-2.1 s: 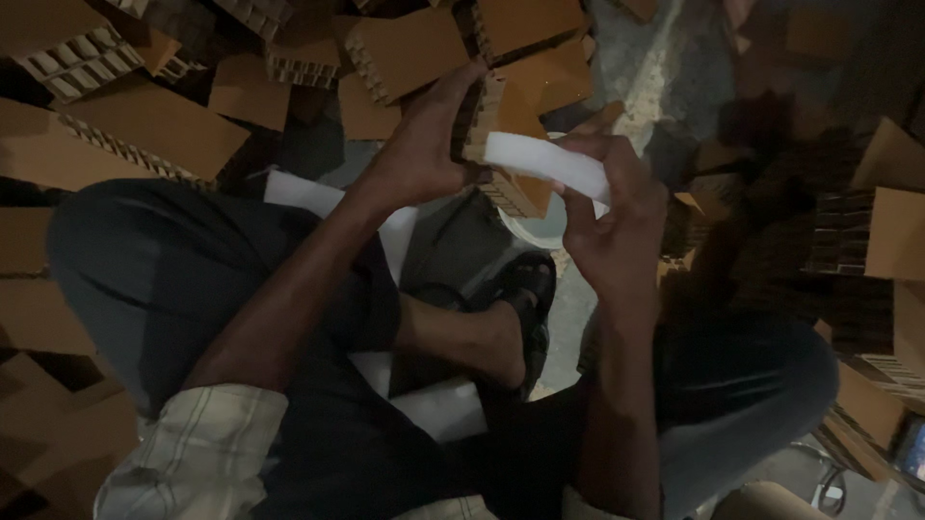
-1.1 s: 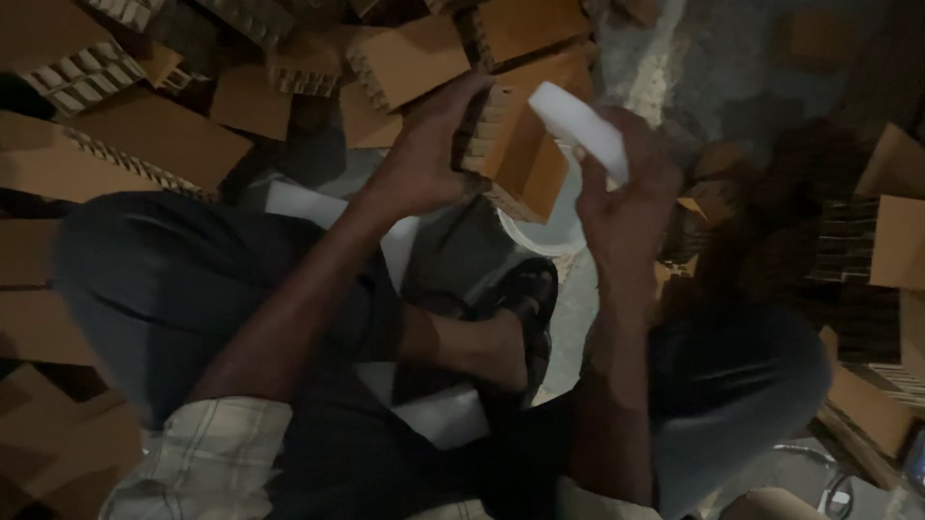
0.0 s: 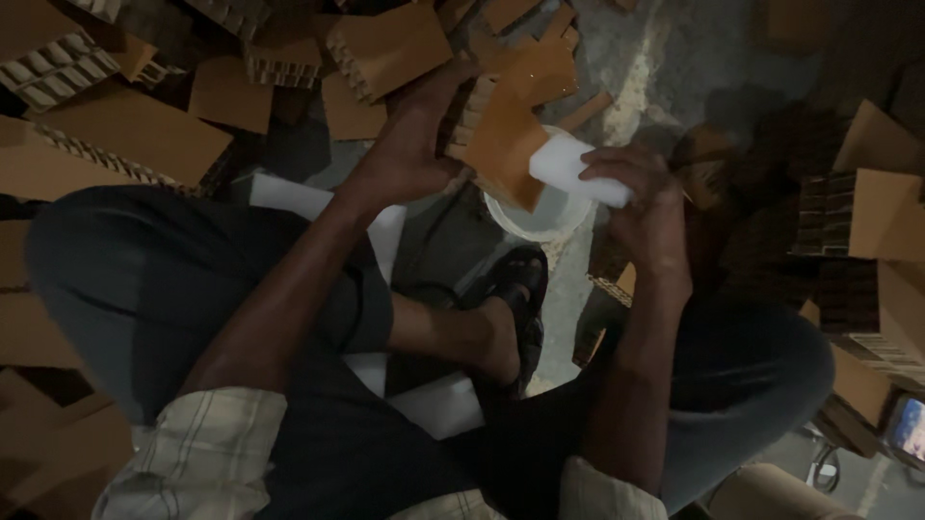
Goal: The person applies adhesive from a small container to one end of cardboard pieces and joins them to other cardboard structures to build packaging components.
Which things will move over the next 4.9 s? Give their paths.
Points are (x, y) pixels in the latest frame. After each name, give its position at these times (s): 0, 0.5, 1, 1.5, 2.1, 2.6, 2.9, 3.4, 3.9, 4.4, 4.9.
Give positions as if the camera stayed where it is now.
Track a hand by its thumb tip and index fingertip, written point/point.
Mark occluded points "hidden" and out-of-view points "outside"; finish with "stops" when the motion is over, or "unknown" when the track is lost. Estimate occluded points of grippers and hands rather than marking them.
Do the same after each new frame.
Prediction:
white foam block: (578, 169) (566, 160) (558, 186) (585, 199) (588, 156) (546, 111) (591, 168) (577, 141) (557, 171) (676, 153) (708, 141)
honeycomb cardboard block: (499, 142) (511, 143) (525, 140) (527, 139) (513, 132) (514, 141) (515, 132) (567, 150) (610, 142) (713, 121) (747, 27)
left hand: (473, 165)/(477, 65) (474, 162)/(464, 56) (459, 160)/(465, 59) (469, 160)/(460, 54) (476, 172)/(473, 65) (480, 174)/(480, 59) (472, 172)/(465, 56) (472, 166)/(478, 65) (461, 166)/(461, 62) (448, 132)/(427, 33) (410, 89)/(381, 10)
right hand: (602, 197)/(585, 174) (567, 173)/(585, 145) (565, 200)/(580, 170) (595, 212)/(604, 190) (592, 148)/(611, 153) (558, 103)/(579, 96) (593, 163)/(611, 169) (584, 131)/(606, 134) (565, 172)/(587, 146) (690, 157)/(714, 142) (725, 140)/(736, 142)

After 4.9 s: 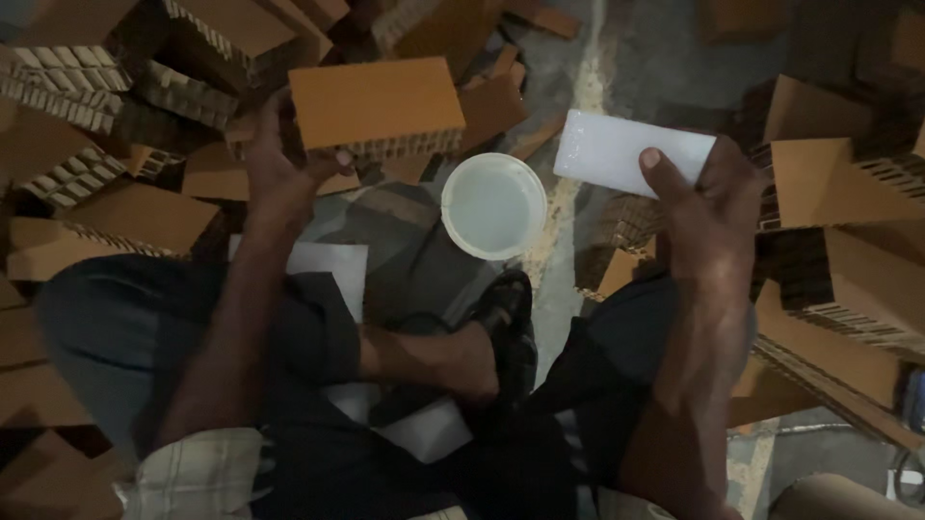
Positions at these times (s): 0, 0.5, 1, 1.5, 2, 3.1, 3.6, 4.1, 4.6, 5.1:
white foam block: (633, 156) (627, 170) (628, 189) (611, 180) (589, 192) (503, 165) (557, 185) (516, 185) (503, 200) (496, 182)
honeycomb cardboard block: (377, 107) (368, 107) (463, 5) (455, 55) stops
honeycomb cardboard block: (349, 111) (349, 111) (349, 111) (349, 111) (349, 111) (290, 87) (390, 158) (360, 146) (340, 151) (331, 149)
left hand: (349, 150)/(312, 87) (357, 134)/(314, 89) (453, 40)/(409, 15) (425, 54)/(414, 46) (240, 127)/(248, 137) (419, 161)/(378, 94) (373, 179)/(334, 128) (353, 195)/(292, 108) (369, 268)/(305, 202) (372, 283)/(307, 219)
right hand: (647, 153)/(664, 152) (641, 169)/(660, 162) (632, 193)/(667, 172) (613, 185)/(647, 167) (585, 198)/(616, 166) (516, 184)/(549, 142) (557, 195)/(583, 162) (519, 201)/(531, 169) (507, 210)/(511, 174) (500, 200)/(511, 162)

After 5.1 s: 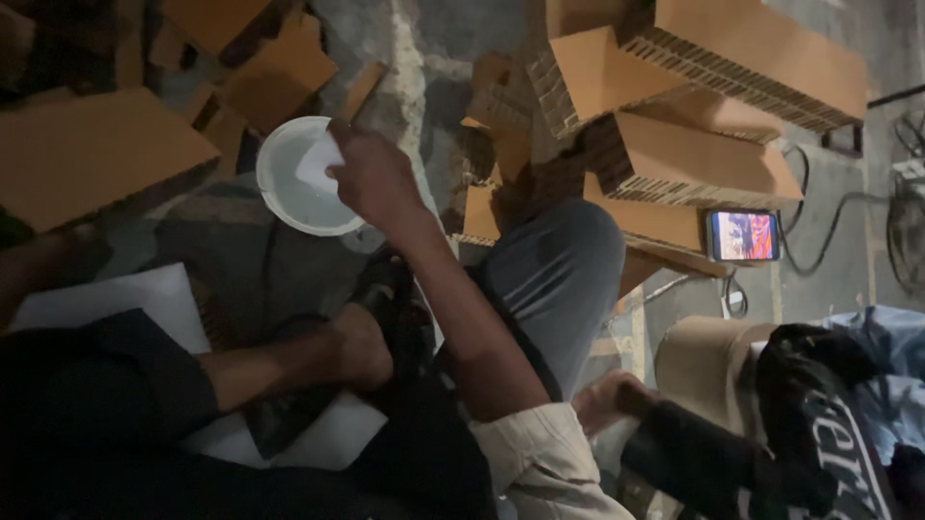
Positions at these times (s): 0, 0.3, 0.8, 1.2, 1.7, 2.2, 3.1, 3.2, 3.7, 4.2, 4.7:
white foam block: (321, 162) (348, 165) (400, 178) (386, 175) (285, 167) (327, 160) (300, 154) (266, 148) (335, 192) (275, 211) (337, 209)
honeycomb cardboard block: (98, 162) (94, 160) (161, 183) (197, 199) (203, 197) (203, 196) (183, 190) (185, 195) (192, 194) (184, 190) (178, 190)
left hand: (208, 300)/(92, 250) (129, 231)/outside (167, 235)/(83, 142) (197, 250)/(131, 155) (207, 250)/(135, 149) (202, 247)/(143, 147) (220, 235)/(141, 125) (226, 234)/(145, 127) (228, 234)/(152, 130) (230, 234)/(141, 125) (229, 233)/(133, 124)
right hand: (331, 179)/(331, 138) (356, 176)/(372, 150) (413, 166)/(421, 164) (402, 162)/(405, 165) (280, 164)/(299, 144) (332, 156)/(352, 138) (292, 148)/(321, 142) (261, 145)/(287, 133) (332, 197)/(358, 175) (287, 222)/(288, 196) (349, 214)/(351, 197)

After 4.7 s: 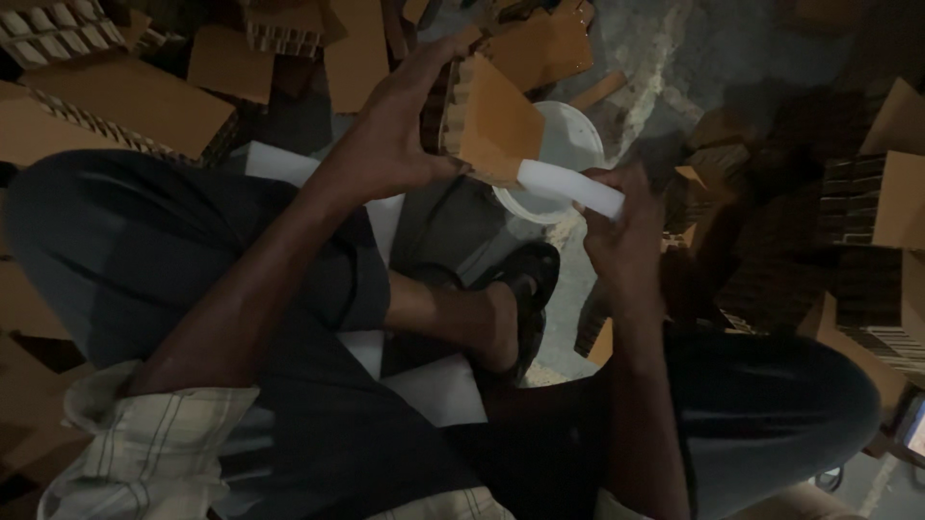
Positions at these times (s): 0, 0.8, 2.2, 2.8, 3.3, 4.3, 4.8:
white foam block: (571, 188) (580, 161) (583, 125) (576, 137) (582, 123) (579, 167) (580, 162)
left hand: (468, 169)/(459, 39) (461, 172)/(452, 41) (469, 172)/(472, 55) (467, 170)/(470, 50) (478, 176)/(477, 57) (472, 170)/(473, 52) (481, 183)/(476, 53)
right hand: (578, 197)/(594, 183) (587, 177)/(603, 148) (595, 131)/(614, 117) (588, 153)/(598, 121) (588, 132)/(602, 103) (588, 170)/(607, 155) (600, 156)/(598, 157)

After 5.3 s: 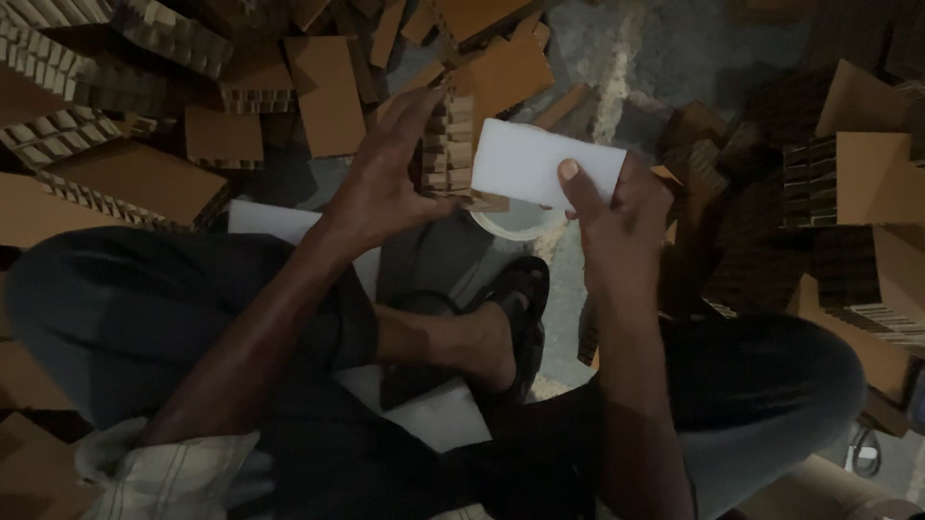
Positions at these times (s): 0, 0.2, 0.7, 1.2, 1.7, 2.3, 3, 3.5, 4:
white foam block: (548, 166) (554, 184) (551, 184) (553, 179) (529, 158) (536, 125) (558, 161) (516, 149) (550, 198)
left hand: (462, 202)/(443, 85) (465, 201)/(449, 91) (462, 204)/(442, 88) (465, 203)/(451, 91) (465, 206)/(452, 93) (447, 198)/(431, 93) stops
right hand: (568, 162)/(574, 163) (562, 182)/(579, 185) (560, 183)/(581, 189) (561, 181)/(582, 187) (531, 175)/(562, 151) (540, 155)/(567, 123) (561, 158)/(580, 148) (531, 153)/(545, 130) (552, 195)/(572, 185)

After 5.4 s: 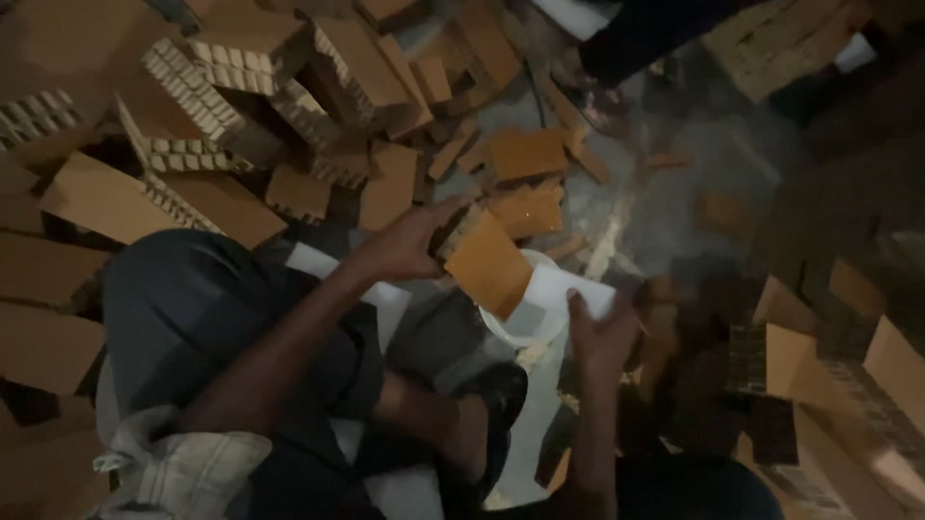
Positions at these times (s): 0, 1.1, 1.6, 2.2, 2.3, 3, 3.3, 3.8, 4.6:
white foam block: (569, 295) (592, 318) (618, 326) (651, 360) (652, 358) (548, 263) (497, 240) (441, 156) outside
honeycomb cardboard block: (484, 260) (466, 236) (484, 163) (641, 194) (638, 208) (585, 209) stops
left hand: (457, 272)/(472, 190) (420, 253)/(427, 189) (455, 200)/(438, 136) (635, 202)/(626, 174) (632, 202)/(630, 173) (492, 298)/(491, 260) (491, 282)/(497, 271) (418, 205)/(433, 181) (221, 6)/(147, 5)
right hand: (574, 292)/(592, 297) (631, 336)/(639, 324) (639, 355)/(631, 344) (657, 384)/(658, 378) (670, 383)/(656, 373) (555, 303)/(540, 297) (497, 278)/(487, 281) (453, 214)/(433, 210) (300, 43)/outside

